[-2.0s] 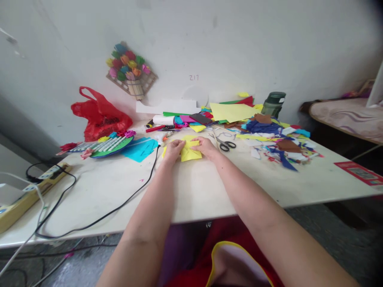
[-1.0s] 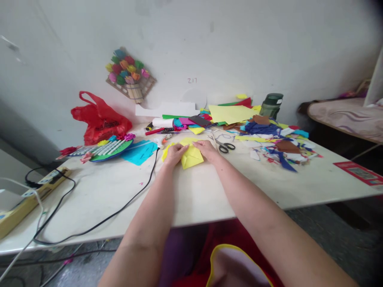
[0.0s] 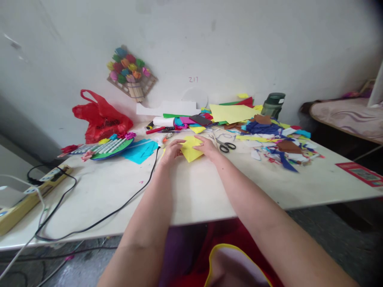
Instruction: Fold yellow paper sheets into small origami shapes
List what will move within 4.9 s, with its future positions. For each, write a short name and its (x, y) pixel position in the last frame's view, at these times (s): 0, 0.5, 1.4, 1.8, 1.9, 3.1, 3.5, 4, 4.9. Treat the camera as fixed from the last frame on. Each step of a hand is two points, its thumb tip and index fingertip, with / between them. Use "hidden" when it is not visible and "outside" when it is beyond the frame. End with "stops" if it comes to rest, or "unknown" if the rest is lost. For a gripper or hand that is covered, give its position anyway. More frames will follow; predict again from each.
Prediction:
left hand: (182, 147)/(185, 142) (189, 152)/(188, 150) (186, 155)/(191, 154) stops
right hand: (193, 147)/(194, 136) (194, 149)/(192, 146) (196, 153)/(193, 154) (195, 156)/(194, 154) stops

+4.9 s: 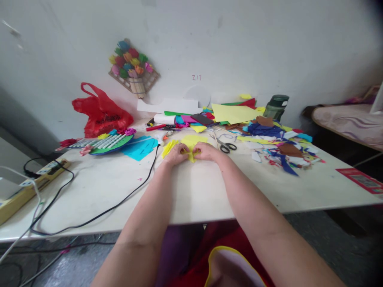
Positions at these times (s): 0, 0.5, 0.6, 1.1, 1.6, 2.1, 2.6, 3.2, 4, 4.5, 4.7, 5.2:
right hand: (196, 157)/(193, 153) (196, 157)/(193, 153) (196, 157)/(194, 153) (196, 157)/(194, 155) (201, 145)/(196, 144) (199, 149)/(193, 148) (197, 153)/(193, 150) (196, 152)/(192, 153) (200, 153)/(194, 155) stops

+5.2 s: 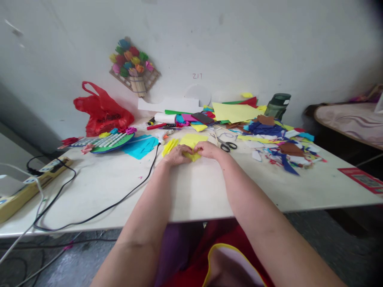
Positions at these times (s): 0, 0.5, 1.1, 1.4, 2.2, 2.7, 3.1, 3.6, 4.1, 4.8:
left hand: (190, 160)/(193, 154) (190, 160)/(193, 156) (191, 161)/(191, 156) (190, 161)/(192, 158) (190, 156)/(191, 157) (189, 156)/(189, 153) (189, 152)/(189, 154) (189, 152)/(191, 152) (189, 151)/(192, 152) (191, 150)/(188, 145)
right hand: (200, 153)/(194, 153) (199, 157)/(193, 154) (198, 158)/(194, 153) (197, 159)/(194, 154) (197, 158)/(193, 154) (197, 154)/(194, 155) (196, 153)/(194, 154) (196, 152)/(196, 153) (200, 147)/(196, 145) (197, 152)/(193, 151)

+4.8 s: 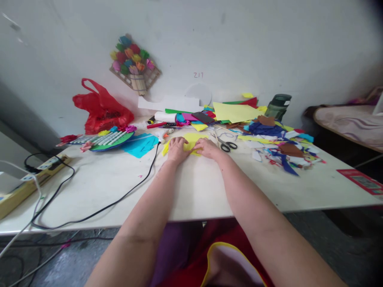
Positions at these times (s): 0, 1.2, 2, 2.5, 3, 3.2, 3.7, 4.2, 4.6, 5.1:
left hand: (191, 149)/(188, 144) (190, 152)/(187, 146) (190, 151)/(191, 141) (192, 149)/(192, 138) (194, 150)/(193, 137) (195, 151)/(195, 139) (196, 153)/(198, 146) (192, 148)/(192, 142) (188, 143)/(188, 138) (187, 143)/(189, 138)
right hand: (197, 151)/(193, 150) (198, 149)/(195, 141) (200, 145)/(197, 137) (198, 144)/(199, 131) (196, 146)/(204, 147) (196, 147)/(206, 146) (196, 149)/(195, 139) (198, 141)/(195, 137) (196, 145)/(196, 143) (195, 143)/(198, 145)

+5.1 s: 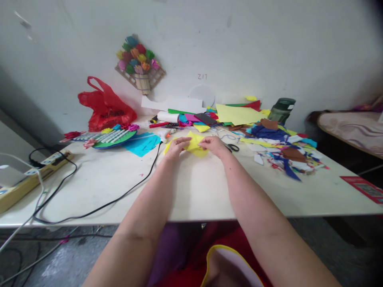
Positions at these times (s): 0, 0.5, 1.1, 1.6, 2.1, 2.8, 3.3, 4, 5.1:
right hand: (197, 144)/(200, 146) (197, 144)/(200, 145) (197, 144)/(200, 145) (197, 142)/(199, 144) (199, 138)/(200, 143) (201, 137)/(203, 133) (196, 146)/(199, 145) (197, 145)/(200, 146) (203, 132)/(203, 132)

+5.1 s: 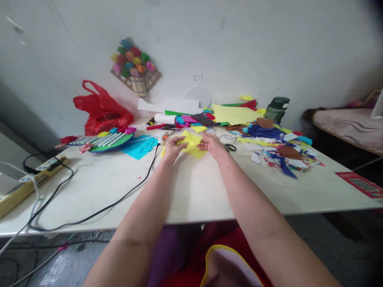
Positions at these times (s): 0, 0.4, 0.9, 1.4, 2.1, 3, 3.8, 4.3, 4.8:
left hand: (189, 143)/(185, 138) (194, 150)/(192, 145) (180, 135)/(182, 136) (195, 149)/(194, 150) (192, 145)/(191, 152) (175, 134)/(183, 142) (186, 142)/(185, 145) stops
right hand: (200, 133)/(200, 133) (193, 146)/(197, 145) (195, 143)/(199, 143) (192, 141)/(196, 143) (191, 141)/(194, 142) (192, 144)/(195, 144) (192, 139)/(192, 145) (186, 144)/(188, 145) (182, 148)/(184, 150)

